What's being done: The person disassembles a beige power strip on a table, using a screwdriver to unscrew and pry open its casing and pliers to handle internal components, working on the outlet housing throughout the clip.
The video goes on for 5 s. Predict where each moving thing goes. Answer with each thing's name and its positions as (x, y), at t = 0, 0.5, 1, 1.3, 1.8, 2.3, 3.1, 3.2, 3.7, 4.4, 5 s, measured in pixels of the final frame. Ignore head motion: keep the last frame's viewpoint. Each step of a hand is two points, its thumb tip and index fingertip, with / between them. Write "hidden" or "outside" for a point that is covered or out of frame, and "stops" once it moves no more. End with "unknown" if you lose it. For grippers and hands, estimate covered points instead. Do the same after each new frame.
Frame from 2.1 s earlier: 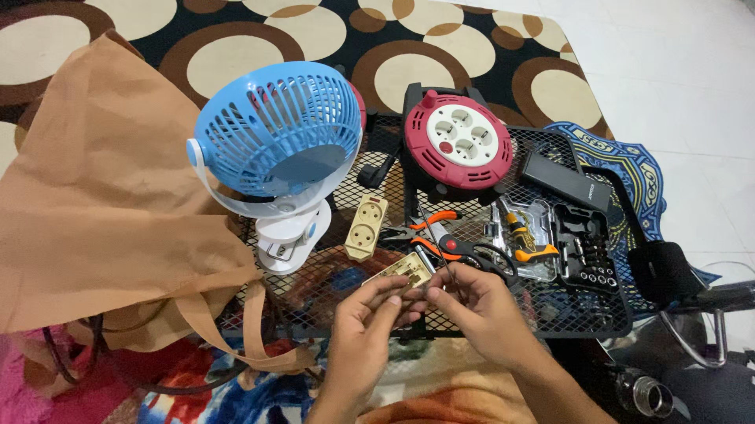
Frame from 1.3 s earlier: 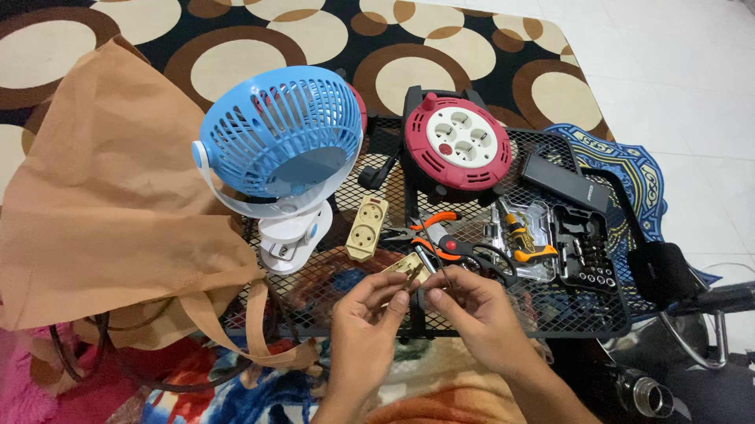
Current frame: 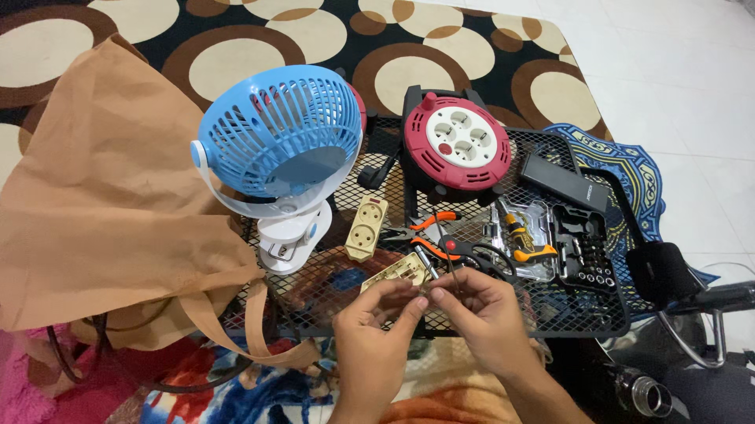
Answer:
thin screwdriver with purple handle: (457, 286) (459, 285) (459, 286) (457, 287) (459, 292) (456, 297) (448, 304) (447, 304) (445, 312) (457, 304) (467, 300)
black power cord with stripped wires: (425, 291) (423, 297) (423, 297) (425, 297) (427, 298) (424, 302) (421, 305) (421, 305) (422, 308) (423, 317) (424, 317)
left hand: (423, 302)/(415, 287) (419, 310)/(410, 284) (419, 309)/(412, 289) (420, 311)/(415, 290) (421, 311)/(421, 294) (418, 311)/(418, 297) (418, 314)/(416, 303) (418, 314)/(416, 303) (421, 322)/(418, 309) (416, 328)/(416, 317) (418, 329)/(417, 319)
right hand: (437, 294)/(432, 288) (443, 291)/(439, 290) (441, 292)/(436, 291) (439, 293)/(437, 293) (438, 298)/(437, 299) (437, 306)/(434, 306) (432, 309)/(431, 307) (431, 309)/(430, 308) (430, 313)/(430, 313) (432, 319)/(444, 294) (432, 317)/(452, 297)

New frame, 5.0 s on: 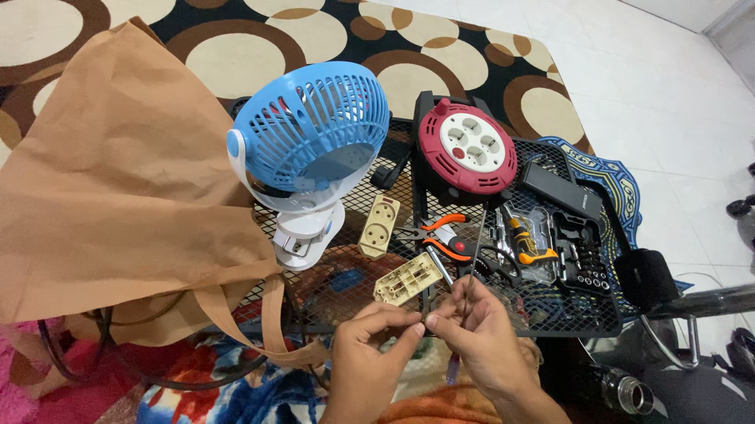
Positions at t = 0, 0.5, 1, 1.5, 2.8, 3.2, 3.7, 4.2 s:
thin screwdriver with purple handle: (466, 303) (460, 311) (459, 311) (454, 312) (457, 309) (454, 307) (452, 307) (448, 304)
black power cord with stripped wires: (425, 318) (419, 310) (415, 306) (419, 306) (419, 304) (420, 306) (416, 305) (410, 302)
left hand: (420, 330)/(419, 320) (412, 317)/(413, 310) (410, 315)/(412, 306) (413, 317)/(413, 308) (414, 316)/(409, 307) (416, 317)/(416, 310) (413, 315)/(413, 309) (408, 312)/(406, 304)
right hand: (432, 319)/(451, 299) (429, 321)/(430, 312) (422, 321)/(425, 309) (426, 315)/(424, 311) (427, 313)/(427, 307) (430, 312)/(427, 312) (426, 314)/(423, 309) (418, 317)/(418, 304)

